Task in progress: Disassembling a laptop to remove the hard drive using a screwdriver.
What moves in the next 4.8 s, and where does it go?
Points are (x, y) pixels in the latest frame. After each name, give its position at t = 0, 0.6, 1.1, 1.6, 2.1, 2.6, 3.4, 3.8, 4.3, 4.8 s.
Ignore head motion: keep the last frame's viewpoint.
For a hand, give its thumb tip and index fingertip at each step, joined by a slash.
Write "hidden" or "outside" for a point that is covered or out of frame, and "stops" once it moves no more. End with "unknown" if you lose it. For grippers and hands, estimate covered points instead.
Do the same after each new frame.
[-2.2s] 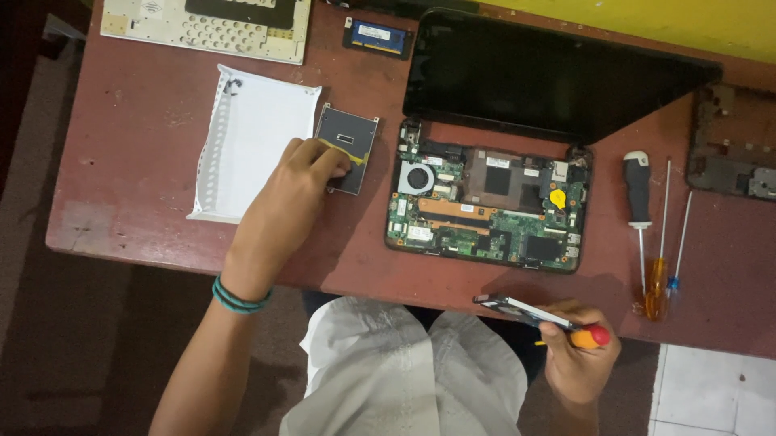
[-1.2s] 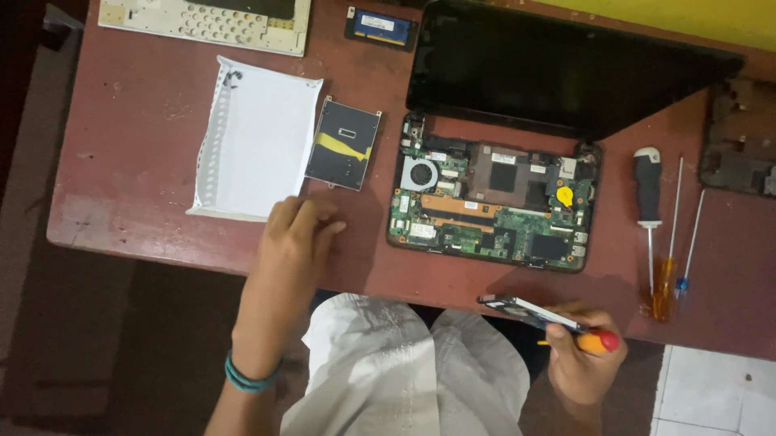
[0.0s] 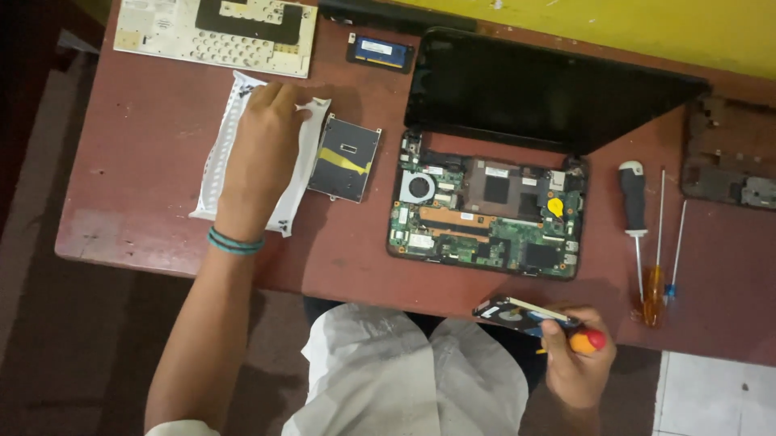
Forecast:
blue and black hard drive: (526, 317) (522, 318) (520, 320) (520, 320) (519, 319) (520, 320) (463, 302) (405, 296) (322, 259) (331, 248)
orange screwdriver with red cap: (581, 343) (576, 343) (575, 346) (574, 346) (574, 344) (574, 344) (521, 313) (499, 305) (481, 308) (482, 307)
left hand: (298, 115)/(306, 104) (316, 105)/(312, 99) (306, 105)/(310, 100) (329, 176)/(335, 175) (330, 182)/(336, 180) (322, 185)/(336, 181) (446, 306)/(433, 297) (386, 306)/(381, 271) (350, 297)/(291, 264) (356, 291)/(302, 251)
right hand: (548, 320)/(559, 322) (542, 322)/(554, 323) (539, 324)/(551, 324) (538, 323)/(550, 324) (538, 323)/(547, 322) (538, 323)/(550, 323) (496, 307)/(499, 305) (474, 297)/(461, 274) (455, 302)/(444, 295) (454, 303)/(443, 296)

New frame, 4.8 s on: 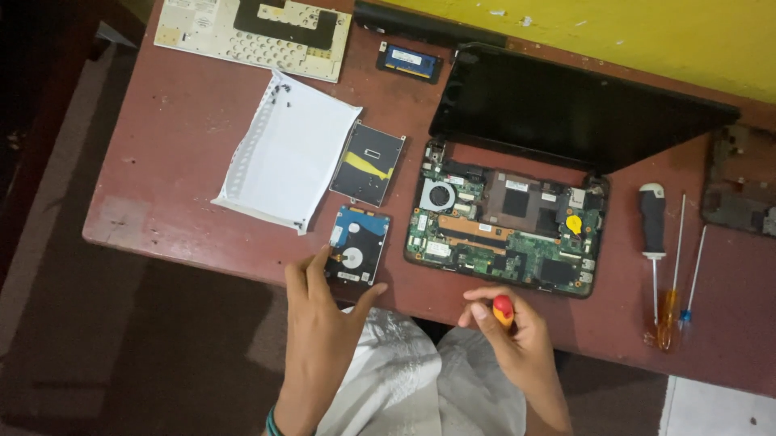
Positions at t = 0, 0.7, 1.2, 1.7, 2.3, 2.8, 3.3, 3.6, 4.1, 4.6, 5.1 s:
blue and black hard drive: (356, 246) (365, 237) (366, 236) (367, 236) (372, 237) (369, 237) (362, 251) (359, 251) (377, 98) (393, 98) (395, 95)
orange screwdriver with red cap: (503, 314) (502, 314) (502, 315) (505, 313) (512, 331) (508, 339) (501, 336) (500, 335) (505, 337) (504, 331) (507, 329)
left hand: (379, 290)/(329, 247) (392, 280)/(339, 241) (391, 278)/(342, 239) (391, 280)/(343, 238) (315, 260)/(306, 260) (394, 270)/(342, 236) (379, 279)/(323, 236) (376, 280)/(325, 239) (365, 144)/(373, 71) (366, 126)/(396, 64) (369, 118)/(392, 58)
right hand: (476, 308)/(464, 301) (475, 308)/(464, 300) (475, 309)/(465, 301) (480, 308)/(474, 293) (508, 324)/(482, 308) (492, 324)/(477, 299) (488, 322)/(469, 299) (486, 324)/(469, 301) (491, 323)/(471, 301) (491, 322)/(471, 299) (498, 319)/(477, 297)

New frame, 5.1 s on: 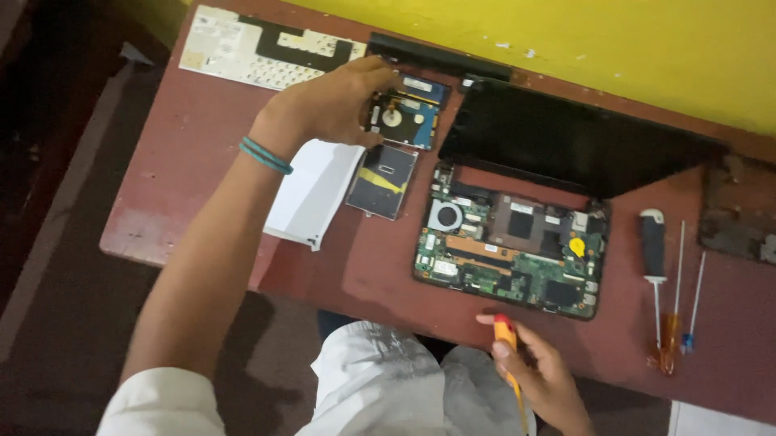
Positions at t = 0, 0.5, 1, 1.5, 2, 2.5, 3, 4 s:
orange screwdriver with red cap: (508, 351) (511, 343) (512, 342) (508, 340) (508, 344) (553, 309) (543, 304) (451, 240)
white paper sheet with folded edges: (313, 182) (295, 171) (291, 180) (293, 178) (302, 175) stops
left hand: (378, 142)/(401, 87) (341, 166)/(346, 145) (329, 172)/(339, 151) (331, 170)/(344, 148) (334, 168)/(351, 148) (440, 251)/(439, 234) (435, 248)/(443, 239) (435, 252)/(433, 234)
right hand: (499, 341)/(479, 318) (501, 331)/(481, 312) (502, 328)/(482, 308) (500, 329)/(480, 307) (499, 332)/(477, 309) (532, 315)/(541, 278) (517, 298)/(504, 282) (446, 258)/(453, 246)

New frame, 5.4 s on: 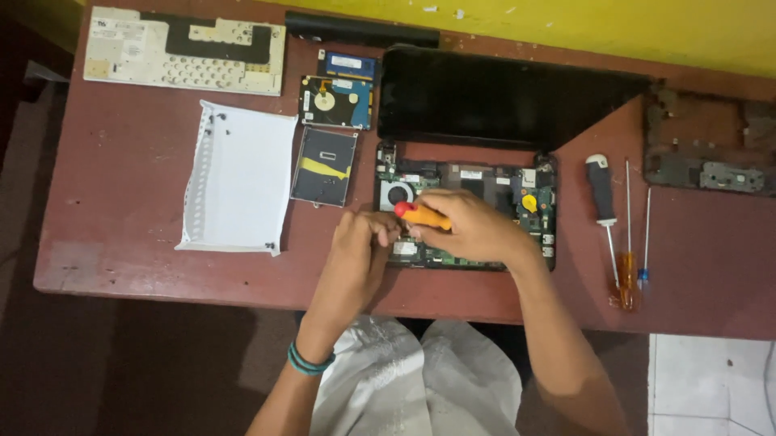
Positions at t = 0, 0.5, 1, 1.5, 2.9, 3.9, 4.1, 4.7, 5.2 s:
orange screwdriver with red cap: (424, 217) (428, 215) (493, 196) (474, 189) (423, 187) (414, 193) (412, 191) (418, 188) (427, 184)
left hand: (391, 240)/(386, 246) (407, 236)/(401, 225) (394, 230)/(390, 210) (388, 226)/(388, 219) (390, 216)/(393, 208) (398, 225)/(399, 197) (413, 215)/(418, 183) (412, 207)/(421, 189) (415, 208)/(420, 194)
right hand: (419, 229)/(417, 225) (421, 233)/(419, 224) (482, 191)/(460, 196) (448, 191)/(453, 187) (404, 202)/(415, 160) (409, 201)/(407, 185) (419, 193)/(403, 173) (421, 196)/(425, 172) (416, 200)/(423, 160)

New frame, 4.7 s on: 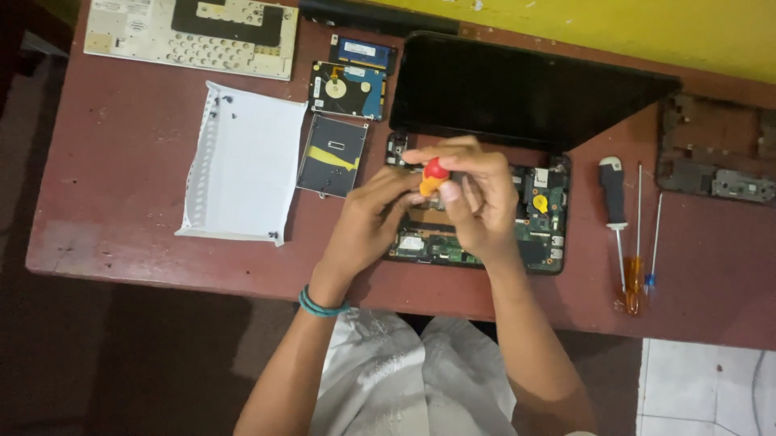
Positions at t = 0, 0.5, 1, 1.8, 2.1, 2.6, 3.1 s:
orange screwdriver with red cap: (432, 179) (440, 175) (436, 172) (427, 166) (444, 167) (464, 156) (457, 166)
left hand: (421, 199)/(432, 181) (424, 201)/(430, 186) (420, 199)/(428, 187) (418, 194)/(423, 186) (415, 209)/(413, 183) (399, 216)/(401, 198) (398, 202)/(397, 197)
right hand: (434, 188)/(440, 162) (428, 191)/(437, 150) (416, 190)/(428, 150) (421, 185)/(423, 150) (416, 187)/(420, 152) (448, 173)/(455, 133) (441, 183)/(443, 151)

